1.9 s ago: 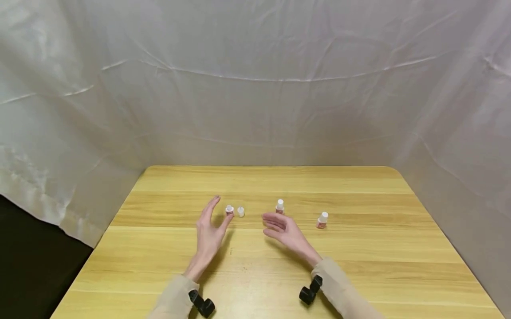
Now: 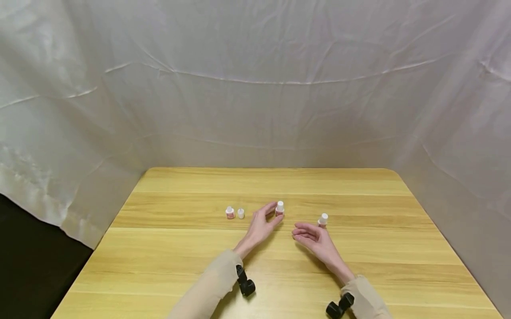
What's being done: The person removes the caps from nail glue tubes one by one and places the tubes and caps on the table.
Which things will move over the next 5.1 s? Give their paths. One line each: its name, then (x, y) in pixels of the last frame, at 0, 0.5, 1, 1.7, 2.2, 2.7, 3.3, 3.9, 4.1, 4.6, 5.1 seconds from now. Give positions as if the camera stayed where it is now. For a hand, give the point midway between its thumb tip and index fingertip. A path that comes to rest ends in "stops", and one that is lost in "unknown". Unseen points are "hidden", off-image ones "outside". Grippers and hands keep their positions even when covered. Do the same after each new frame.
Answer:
small white nail glue bottle with pink label: (279, 212) (280, 212) (281, 213) (278, 218) (274, 221) (271, 223) stops
white nail glue cap: (280, 205) (281, 205) (282, 207) (279, 212) (274, 215) (271, 217) stops
left hand: (281, 209) (283, 209) (285, 212) (281, 218) (278, 222) (275, 224) stops
right hand: (297, 231) (297, 231) (297, 231) (293, 227) (290, 225) (287, 220) (279, 216) (273, 216) (271, 216) stops

